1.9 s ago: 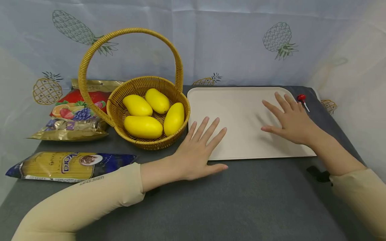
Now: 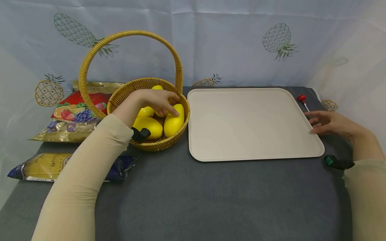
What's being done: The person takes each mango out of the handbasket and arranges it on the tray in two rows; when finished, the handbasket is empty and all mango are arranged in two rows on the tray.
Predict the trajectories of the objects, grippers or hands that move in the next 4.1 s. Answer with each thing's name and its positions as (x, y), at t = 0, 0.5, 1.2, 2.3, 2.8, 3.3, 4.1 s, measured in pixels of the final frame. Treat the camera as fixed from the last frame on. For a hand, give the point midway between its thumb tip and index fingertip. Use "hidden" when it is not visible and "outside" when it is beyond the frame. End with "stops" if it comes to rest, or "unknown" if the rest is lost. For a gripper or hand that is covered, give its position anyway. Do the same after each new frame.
yellow mango: (174, 120) (174, 120) (173, 119) (183, 102) (211, 98) (239, 89) (242, 92)
left hand: (179, 106) (178, 112) (178, 113) (184, 89) (211, 88) (239, 84) (244, 88)

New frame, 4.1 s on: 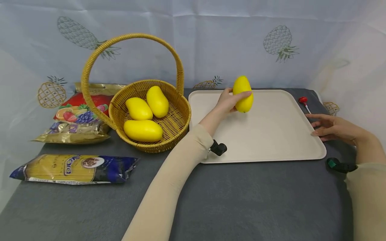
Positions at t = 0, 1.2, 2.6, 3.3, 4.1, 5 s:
yellow mango: (243, 94) (239, 98) stops
left hand: (245, 90) (236, 97) (234, 98) (236, 81) (209, 60) (180, 70)

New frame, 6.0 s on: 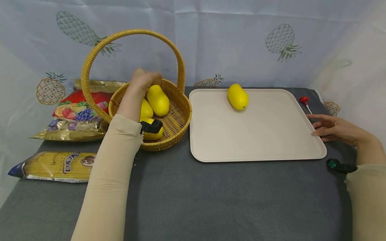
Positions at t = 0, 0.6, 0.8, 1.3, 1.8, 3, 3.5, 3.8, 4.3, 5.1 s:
yellow mango: (158, 100) (162, 104) (164, 105) (166, 106) (167, 106) (183, 102) (206, 96) (219, 95) (231, 97) (224, 98)
left hand: (158, 75) (161, 91) (164, 96) (169, 97) (170, 97) (189, 93) (211, 84) (222, 82) (231, 91) (221, 92)

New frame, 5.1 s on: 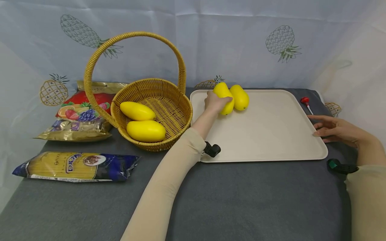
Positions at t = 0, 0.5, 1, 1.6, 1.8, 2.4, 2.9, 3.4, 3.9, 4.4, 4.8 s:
left hand: (221, 93) (219, 94) (217, 94) (218, 93) (222, 91) (239, 82) (226, 65) (187, 58) (155, 60) (137, 67) (144, 89)

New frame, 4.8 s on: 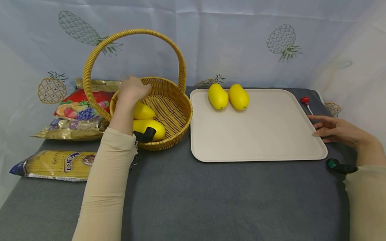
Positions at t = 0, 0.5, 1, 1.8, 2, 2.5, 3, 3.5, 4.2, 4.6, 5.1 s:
yellow mango: (143, 112) (143, 112) (149, 107) (158, 106) (159, 106) (159, 106) (178, 96) (202, 100) (235, 109) (247, 115) (257, 123)
left hand: (143, 88) (142, 98) (148, 101) (158, 95) (159, 95) (159, 95) (176, 86) (203, 88) (236, 97) (247, 104) (256, 116)

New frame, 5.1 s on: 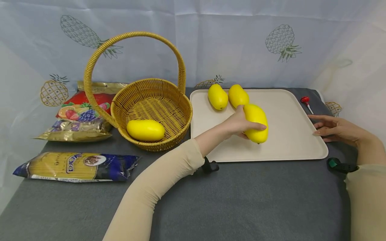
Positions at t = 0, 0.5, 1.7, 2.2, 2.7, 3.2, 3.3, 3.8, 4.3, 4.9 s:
yellow mango: (256, 123) (253, 128) (251, 129) stops
left hand: (256, 116) (253, 121) (252, 123) (248, 117) (248, 111) (230, 89) (225, 86) (195, 77) (179, 88) (168, 109)

